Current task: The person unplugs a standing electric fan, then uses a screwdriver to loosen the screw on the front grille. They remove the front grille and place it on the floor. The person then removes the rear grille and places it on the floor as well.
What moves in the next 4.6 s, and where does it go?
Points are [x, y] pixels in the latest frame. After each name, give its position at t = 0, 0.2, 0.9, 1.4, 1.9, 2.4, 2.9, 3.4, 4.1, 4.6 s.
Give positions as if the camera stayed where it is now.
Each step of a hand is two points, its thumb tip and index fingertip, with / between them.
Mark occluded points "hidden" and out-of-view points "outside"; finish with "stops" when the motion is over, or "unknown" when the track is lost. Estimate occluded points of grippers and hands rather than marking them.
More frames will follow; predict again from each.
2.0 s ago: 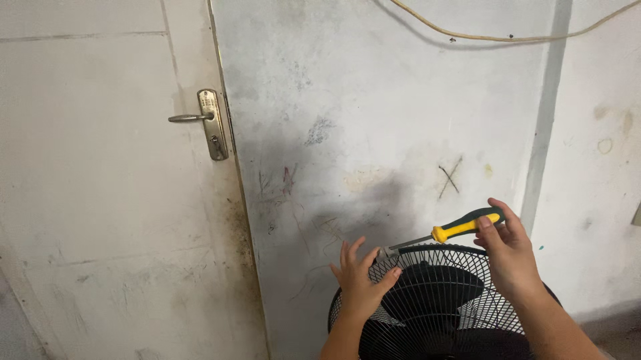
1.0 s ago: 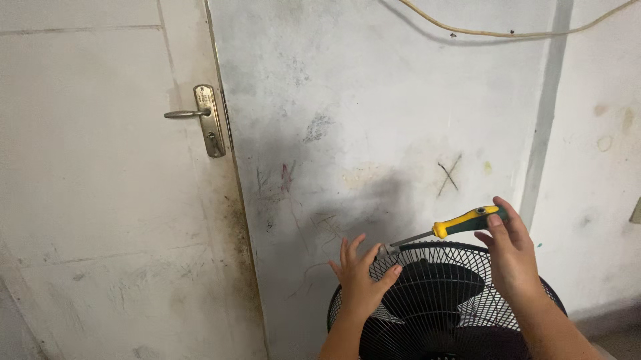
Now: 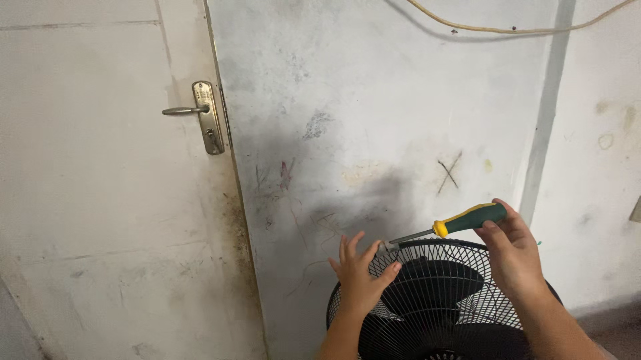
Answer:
left hand: [402, 269]/[380, 247] [402, 269]/[381, 248] [401, 269]/[379, 246] [400, 269]/[379, 248] [399, 268]/[379, 246] [400, 269]/[379, 247] [396, 261]/[362, 232] [390, 263]/[373, 251] [395, 268]/[374, 245] [392, 269]/[372, 247]
right hand: [488, 222]/[495, 201] [489, 218]/[493, 199] [486, 219]/[494, 198] [485, 215]/[489, 197] [494, 219]/[489, 200] [491, 225]/[501, 197] [485, 222]/[503, 198] [493, 215]/[485, 206] [487, 244]/[467, 215] [480, 241]/[469, 215]

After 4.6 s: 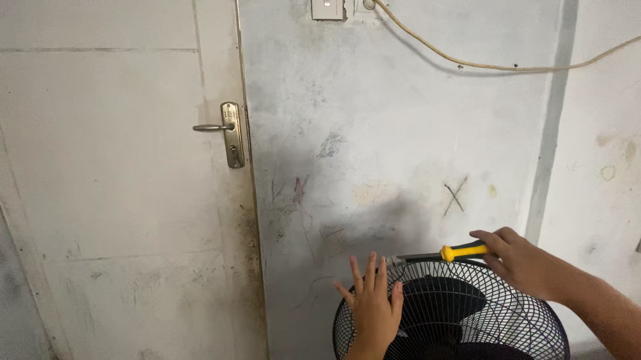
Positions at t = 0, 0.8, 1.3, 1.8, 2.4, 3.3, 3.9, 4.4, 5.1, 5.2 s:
left hand: [400, 285]/[381, 263] [399, 285]/[380, 262] [399, 285]/[380, 262] [400, 285]/[381, 262] [400, 285]/[381, 262] [400, 285]/[381, 261] [391, 267]/[388, 263] [391, 266]/[386, 261] [394, 271]/[383, 262] [394, 271]/[383, 262]
right hand: [485, 261]/[474, 236] [480, 266]/[464, 239] [474, 263]/[471, 239] [481, 269]/[476, 244] [481, 268]/[473, 244] [474, 261]/[470, 235] [473, 269]/[470, 239] [475, 269]/[460, 242] [479, 259]/[458, 235] [475, 263]/[462, 231]

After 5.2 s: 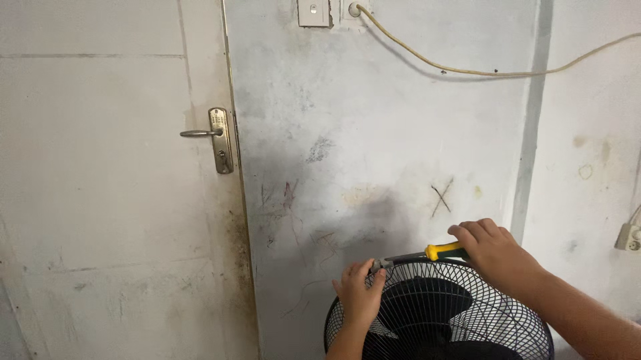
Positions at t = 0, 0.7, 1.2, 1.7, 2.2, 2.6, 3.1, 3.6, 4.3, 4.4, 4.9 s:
right hand: [461, 260]/[448, 229] [468, 253]/[444, 232] [466, 256]/[445, 232] [468, 261]/[445, 239] [456, 250]/[439, 230] [460, 255]/[435, 234] [459, 263]/[453, 238] [458, 265]/[449, 240] [455, 261]/[450, 237] [455, 261]/[451, 237] [463, 253]/[439, 233]

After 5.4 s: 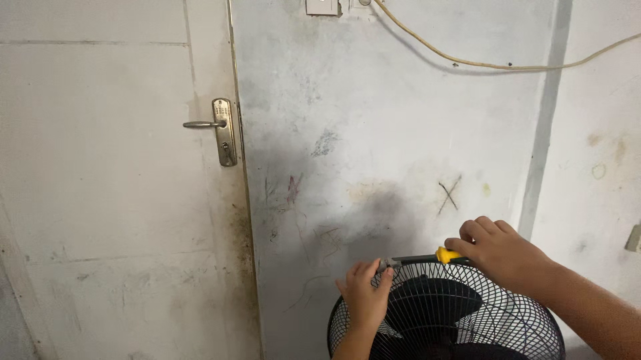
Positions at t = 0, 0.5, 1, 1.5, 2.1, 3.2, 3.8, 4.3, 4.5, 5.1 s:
right hand: [466, 258]/[445, 241] [459, 266]/[461, 257] [461, 249]/[442, 230] [460, 249]/[436, 235] [449, 261]/[449, 245] [461, 257]/[442, 234] [451, 264]/[438, 239] [445, 263]/[449, 251] [444, 262]/[441, 242] [447, 264]/[439, 243]

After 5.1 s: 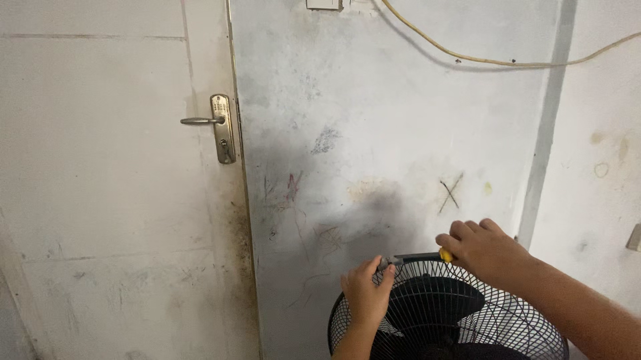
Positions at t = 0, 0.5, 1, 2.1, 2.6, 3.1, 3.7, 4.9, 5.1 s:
right hand: [448, 263]/[440, 241] [449, 270]/[462, 260] [449, 256]/[440, 235] [447, 257]/[445, 243] [452, 258]/[447, 239] [453, 262]/[449, 242] [447, 261]/[442, 243] [448, 270]/[444, 249] [446, 262]/[441, 244]

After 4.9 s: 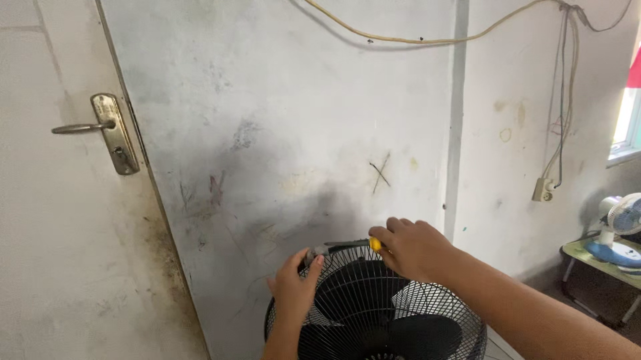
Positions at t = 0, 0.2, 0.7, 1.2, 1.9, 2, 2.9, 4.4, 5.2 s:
yellow and green screwdriver: [378, 243] [374, 239] [366, 229] [370, 234] [383, 237] [384, 233] [380, 237] [383, 244] [384, 248]
left hand: [321, 258]/[309, 249] [322, 254]/[315, 245] [322, 258]/[319, 251] [325, 259]/[321, 252] [335, 254]/[330, 248] [336, 253]/[331, 248] [332, 257]/[328, 254] stops
right hand: [380, 253]/[374, 232] [377, 246]/[371, 228] [385, 230]/[356, 216] [372, 240]/[360, 223] [384, 237]/[390, 233] [388, 231]/[391, 230] [383, 246]/[373, 229] [385, 251]/[387, 241] [381, 253]/[384, 244]

